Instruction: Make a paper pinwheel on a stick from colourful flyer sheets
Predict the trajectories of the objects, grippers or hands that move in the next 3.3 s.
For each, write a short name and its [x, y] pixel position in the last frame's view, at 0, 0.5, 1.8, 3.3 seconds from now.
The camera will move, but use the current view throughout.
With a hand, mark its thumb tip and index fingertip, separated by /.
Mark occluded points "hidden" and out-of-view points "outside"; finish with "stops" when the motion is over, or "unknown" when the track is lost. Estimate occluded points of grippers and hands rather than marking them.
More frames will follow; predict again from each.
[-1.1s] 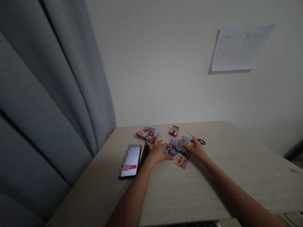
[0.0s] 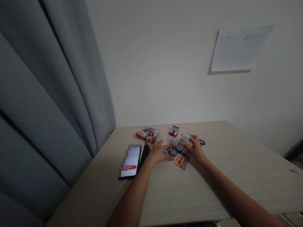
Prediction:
left hand: [174, 159]/[170, 146] [174, 160]/[170, 147] [174, 160]/[170, 147] [173, 147]/[171, 142]

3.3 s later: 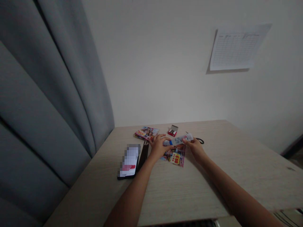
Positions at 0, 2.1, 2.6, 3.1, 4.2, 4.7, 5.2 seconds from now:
clear glue bottle with blue top: [178, 141] hidden [168, 136] [163, 135] [157, 134] [158, 132] [160, 131]
right hand: [182, 140]/[182, 140] [175, 147]/[175, 140] [174, 147]/[173, 139] [176, 147]/[175, 138] [183, 150]/[179, 144] [183, 152]/[179, 147] [181, 152]/[179, 148]

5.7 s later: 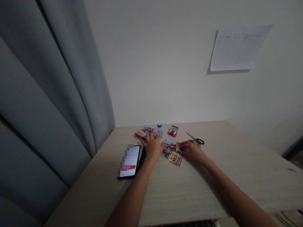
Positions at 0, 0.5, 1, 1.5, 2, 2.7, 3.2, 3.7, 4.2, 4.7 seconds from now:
left hand: [163, 142]/[160, 137] [168, 154]/[166, 146] [167, 155]/[165, 147] [167, 155]/[164, 145] [167, 156]/[164, 146] [165, 157]/[166, 148] [170, 157]/[170, 148] [171, 158]/[172, 151] stops
right hand: [181, 152]/[178, 148] [181, 155]/[178, 147] [180, 162]/[178, 154] [180, 160]/[178, 154] [181, 155]/[178, 154] [178, 151]/[177, 149] [178, 150]/[175, 151] [177, 150]/[175, 152] [178, 152]/[175, 151] [179, 154]/[175, 151]

